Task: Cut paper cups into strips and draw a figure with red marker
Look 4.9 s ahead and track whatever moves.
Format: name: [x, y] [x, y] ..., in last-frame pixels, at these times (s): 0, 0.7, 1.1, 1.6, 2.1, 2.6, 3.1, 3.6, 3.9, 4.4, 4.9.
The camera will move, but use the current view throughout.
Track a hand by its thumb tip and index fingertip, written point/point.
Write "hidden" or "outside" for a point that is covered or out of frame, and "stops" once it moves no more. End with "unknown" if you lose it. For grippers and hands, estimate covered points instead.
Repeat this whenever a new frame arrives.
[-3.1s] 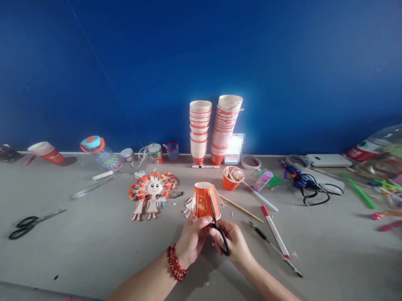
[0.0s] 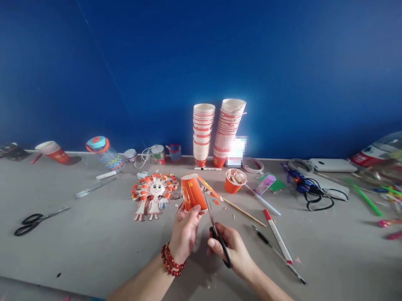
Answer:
orange paper cup with slit sides: [193, 192] [199, 196] [199, 197] [200, 196] [198, 196] [200, 198] [201, 198] [200, 198] [196, 195] [200, 198] [200, 198]
left hand: [201, 205]/[200, 198] [206, 209]/[206, 208] [207, 210]/[207, 209] [206, 210]/[208, 208] [206, 209]/[206, 203] [207, 209]/[208, 206] [207, 209]/[209, 207] [206, 210]/[209, 207] [201, 206]/[203, 207] [205, 210]/[204, 205] [205, 210]/[204, 209]
right hand: [208, 241]/[212, 244] [212, 235]/[211, 241] [211, 237]/[209, 240] [212, 236]/[211, 244] [210, 234]/[215, 247] [209, 233]/[217, 245] [208, 233]/[218, 244] [209, 233]/[217, 246] [208, 242]/[211, 247] [210, 238]/[212, 247] [209, 238]/[212, 245]

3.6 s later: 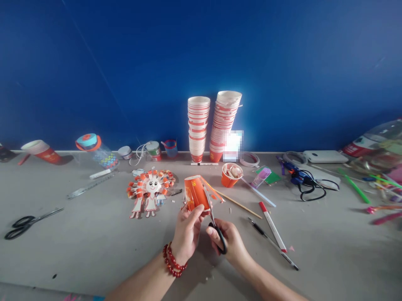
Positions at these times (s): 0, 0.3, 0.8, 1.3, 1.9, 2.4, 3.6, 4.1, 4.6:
orange paper cup with slit sides: [196, 193] [192, 191] [196, 193] [196, 193] [196, 193] [196, 193] [197, 193] [200, 195] [203, 198]
black-handled scissors: [214, 222] [211, 230] [213, 228] [212, 227] [213, 226] [213, 225] stops
right hand: [205, 227]/[214, 240] [204, 237]/[208, 241] [206, 233]/[209, 241] [205, 232]/[209, 239] [205, 231]/[209, 239] [204, 232]/[215, 238] [204, 232]/[214, 239] [205, 228]/[216, 238] [208, 227]/[210, 237]

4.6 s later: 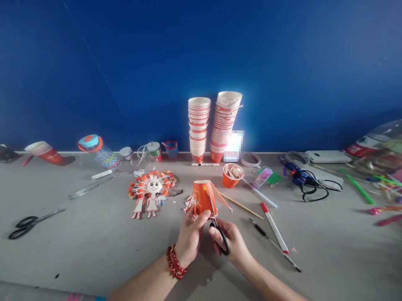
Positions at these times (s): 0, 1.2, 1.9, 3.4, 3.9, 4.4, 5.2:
orange paper cup with slit sides: [203, 198] hidden [198, 196] [196, 203] [198, 204] [214, 215] [206, 219]
black-handled scissors: [216, 224] [218, 222] [236, 227] [225, 219] [230, 223] [228, 227] [224, 234]
right hand: [209, 228]/[211, 237] [209, 225]/[214, 237] [219, 227]/[223, 225] [211, 220]/[219, 221] [230, 225]/[230, 217] [211, 203]/[210, 200] [213, 207]/[214, 212]

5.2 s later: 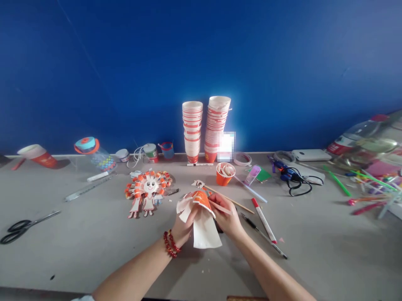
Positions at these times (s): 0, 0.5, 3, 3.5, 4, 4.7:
right hand: [207, 202]/[208, 207] [207, 201]/[205, 210] [207, 200]/[204, 202] [210, 199]/[208, 202] [208, 199]/[206, 201] [205, 200]/[206, 199]

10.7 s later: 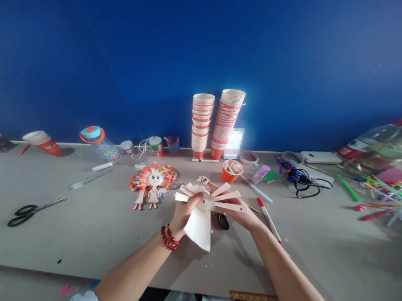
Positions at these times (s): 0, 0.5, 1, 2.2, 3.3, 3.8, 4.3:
orange paper cup with slit sides: [203, 209] [203, 209] [209, 210] [216, 208] [213, 208] [216, 207] [214, 214]
right hand: [217, 207]/[213, 201] [214, 213]/[204, 199] [216, 195]/[216, 197] [216, 195]/[211, 199] [216, 195]/[216, 195] [218, 193]/[218, 193] unknown

